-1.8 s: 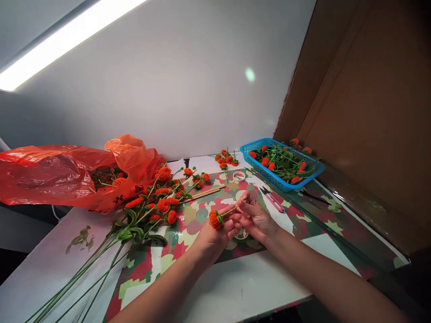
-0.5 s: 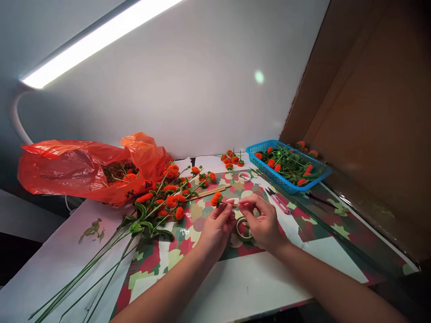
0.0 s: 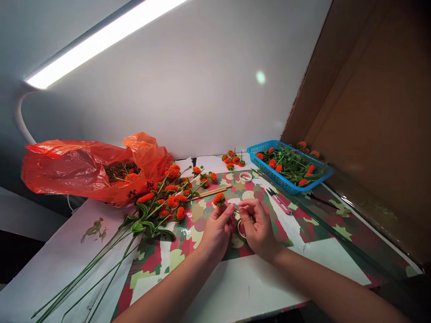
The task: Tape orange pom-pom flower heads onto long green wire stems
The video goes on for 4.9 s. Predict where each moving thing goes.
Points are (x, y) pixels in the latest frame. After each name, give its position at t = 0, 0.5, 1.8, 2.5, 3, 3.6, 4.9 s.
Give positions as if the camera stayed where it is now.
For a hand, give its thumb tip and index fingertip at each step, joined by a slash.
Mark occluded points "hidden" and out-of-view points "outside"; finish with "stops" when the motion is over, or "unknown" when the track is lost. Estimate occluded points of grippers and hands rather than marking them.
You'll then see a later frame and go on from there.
orange pom-pom flower head: (219, 199) (218, 205) (219, 200) (217, 199) (221, 198) (247, 166) (238, 173)
roll of green floral tape: (244, 230) (244, 230) (244, 230) (244, 230) (246, 230) (248, 230) (237, 210)
left hand: (234, 205)/(230, 209) (234, 206)/(236, 205) (235, 206)/(236, 205) (232, 206)/(234, 211) (234, 210)/(225, 222) (242, 218)/(240, 210) (237, 221)/(238, 218)
right hand: (241, 211)/(239, 208) (241, 204)/(239, 201) (239, 201)/(238, 201) (238, 205)/(235, 229) (234, 222)/(241, 234) (247, 186)/(253, 201) (304, 211)/(303, 213)

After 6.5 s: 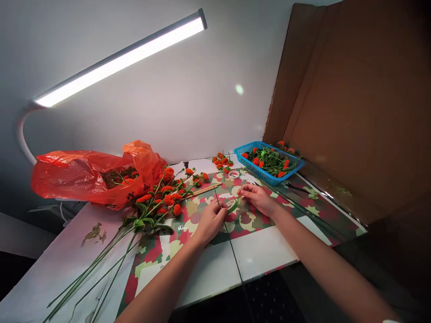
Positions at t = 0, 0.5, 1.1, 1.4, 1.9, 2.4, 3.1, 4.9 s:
roll of green floral tape: (232, 205) (219, 204) (230, 201) (233, 200) (232, 208) (247, 207) (247, 188) (232, 197)
long green wire stem: (234, 254) (236, 247) (238, 248) (240, 250) (240, 251) (243, 245) (239, 220) hidden
pink thread snips: (264, 189) (264, 189) (264, 189) (264, 189) (264, 189) (264, 189) (264, 189) (254, 182)
left hand: (225, 209)/(227, 214) (209, 197)/(212, 209) (223, 202)/(226, 213) (228, 203)/(229, 216) (229, 203)/(229, 216) (229, 192)/(222, 185) (235, 171)/(229, 174) unknown
right hand: (241, 192)/(240, 192) (242, 192)/(241, 194) (232, 189)/(229, 189) (234, 185)/(234, 185) (238, 179)/(238, 181) (235, 173)/(235, 176) (233, 168)/(230, 170) (255, 178)/(253, 184)

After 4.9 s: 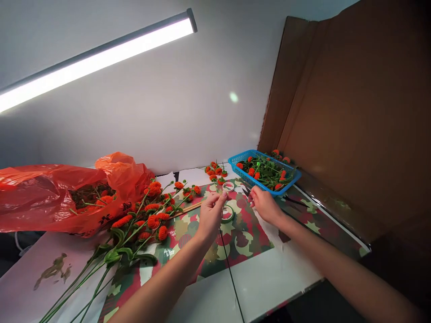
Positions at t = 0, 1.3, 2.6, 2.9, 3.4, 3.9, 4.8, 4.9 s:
right hand: (252, 192)/(249, 198) (239, 198)/(244, 203) (226, 192)/(224, 195) (226, 198)/(223, 201) (236, 186)/(232, 188) (228, 204)/(227, 205) (231, 196)/(228, 200) (235, 186)/(231, 190)

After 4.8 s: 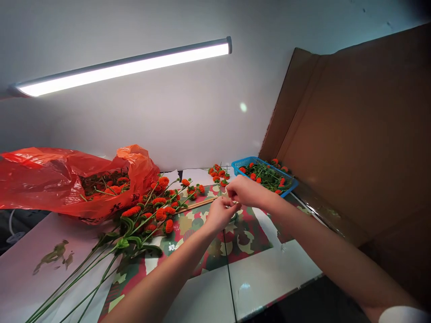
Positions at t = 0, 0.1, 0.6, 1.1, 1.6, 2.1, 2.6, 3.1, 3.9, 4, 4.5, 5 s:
long green wire stem: (228, 266) (228, 267) (227, 263) (224, 257) (232, 263) (234, 267) (234, 266) (233, 265) stops
left hand: (241, 205)/(235, 213) (241, 203)/(234, 213) (238, 193)/(235, 203) (229, 190)/(229, 196) (228, 207)/(223, 204) (228, 209)/(223, 207) (229, 208)/(226, 208) (227, 205)/(225, 208) (224, 207)/(224, 210) (224, 206)/(224, 210) (227, 208)/(226, 210) (228, 209)/(227, 212)
right hand: (237, 195)/(234, 199) (240, 187)/(236, 190) (234, 186)/(233, 188) (225, 199)/(221, 195) (230, 198)/(230, 204) (225, 205)/(224, 207) (225, 205)/(224, 207) (224, 203)/(222, 206) (225, 204)/(217, 206) (225, 204)/(216, 206) (224, 204)/(222, 208) (224, 205)/(223, 210)

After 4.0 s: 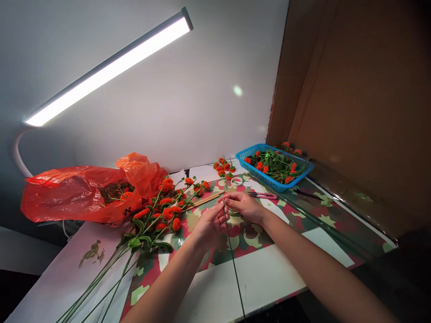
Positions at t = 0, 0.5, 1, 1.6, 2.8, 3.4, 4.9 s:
left hand: (225, 203)/(225, 206) (226, 205)/(227, 206) (227, 205)/(228, 208) (230, 207)/(232, 211) (232, 209)/(230, 212) (232, 210)/(233, 212) (230, 213)/(231, 215)

